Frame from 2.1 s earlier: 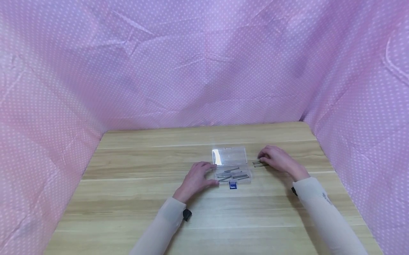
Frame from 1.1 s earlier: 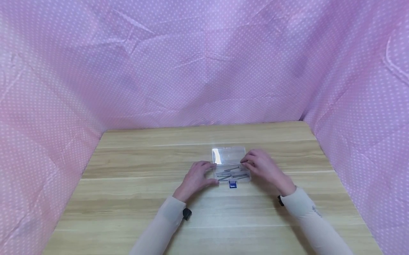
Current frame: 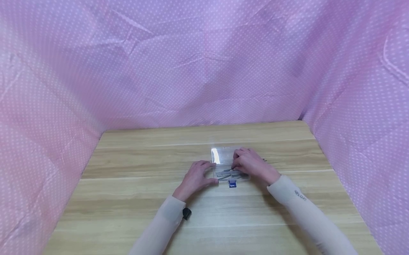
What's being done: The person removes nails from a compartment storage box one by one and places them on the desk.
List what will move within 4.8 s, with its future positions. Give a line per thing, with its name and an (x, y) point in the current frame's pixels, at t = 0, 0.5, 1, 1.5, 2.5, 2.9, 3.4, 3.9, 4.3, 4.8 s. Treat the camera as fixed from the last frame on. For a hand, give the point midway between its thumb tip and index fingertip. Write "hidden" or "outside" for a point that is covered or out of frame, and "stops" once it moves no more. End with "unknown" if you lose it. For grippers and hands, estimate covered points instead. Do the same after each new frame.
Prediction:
metal nail: (230, 169) (229, 170) (229, 170) (230, 169) (238, 162) (240, 160) (250, 156) (254, 155) (257, 155) (257, 157)
right hand: (233, 171) (232, 171) (231, 170) (232, 170) (238, 163) (242, 161) (251, 158) (256, 156) stops

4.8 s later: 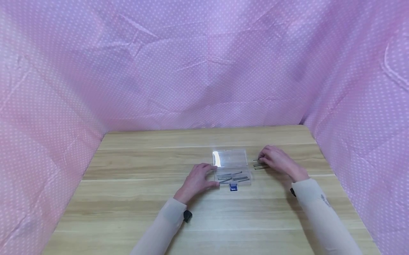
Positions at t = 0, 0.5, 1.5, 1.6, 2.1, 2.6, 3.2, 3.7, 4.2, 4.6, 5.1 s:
right hand: (260, 160) (259, 161) (257, 161) (257, 160) (257, 158) (258, 158) (251, 160) (242, 168) (237, 176) (235, 178) (235, 180)

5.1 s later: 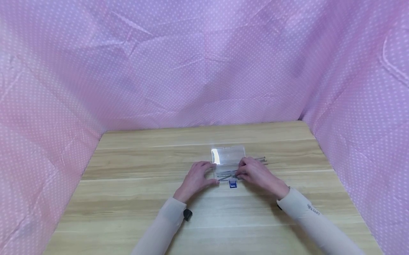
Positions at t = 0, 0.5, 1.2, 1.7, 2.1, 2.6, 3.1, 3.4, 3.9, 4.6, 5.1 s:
metal nail: (238, 175) (238, 175) (238, 176) (238, 176) (238, 174) (238, 171) (239, 169) (242, 168) (250, 165) (259, 163) (263, 163)
right hand: (237, 179) (236, 179) (235, 180) (236, 179) (236, 178) (237, 174) (241, 171) (246, 170) (252, 166) (261, 165) (265, 165)

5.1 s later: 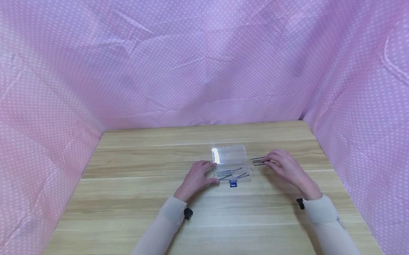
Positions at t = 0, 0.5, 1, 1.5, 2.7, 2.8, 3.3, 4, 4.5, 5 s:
right hand: (265, 164) (264, 164) (263, 164) (260, 166) (259, 167) (259, 167) (259, 167) (259, 166) (259, 164) (254, 162)

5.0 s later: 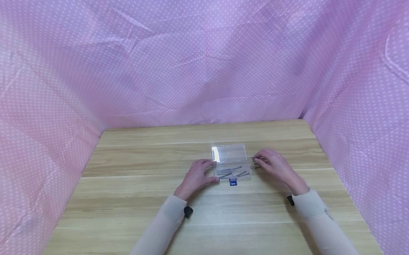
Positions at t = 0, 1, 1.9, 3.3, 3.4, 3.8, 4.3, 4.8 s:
right hand: (254, 161) (235, 164) (225, 168) (222, 170) stops

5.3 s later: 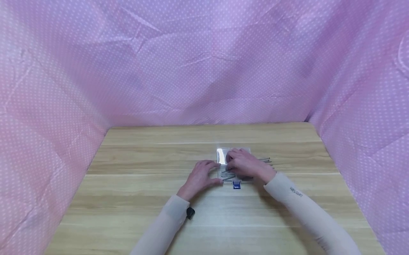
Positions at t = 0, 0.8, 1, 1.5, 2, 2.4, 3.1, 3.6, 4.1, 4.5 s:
metal nail: (228, 171) (229, 171) (233, 169) (235, 169) (237, 169) (241, 169) (239, 169) (241, 167) (245, 161) (251, 157)
right hand: (227, 172) (230, 171) (234, 171) (237, 171) (239, 170) (243, 170) (241, 169) (242, 169) (247, 162) (255, 157)

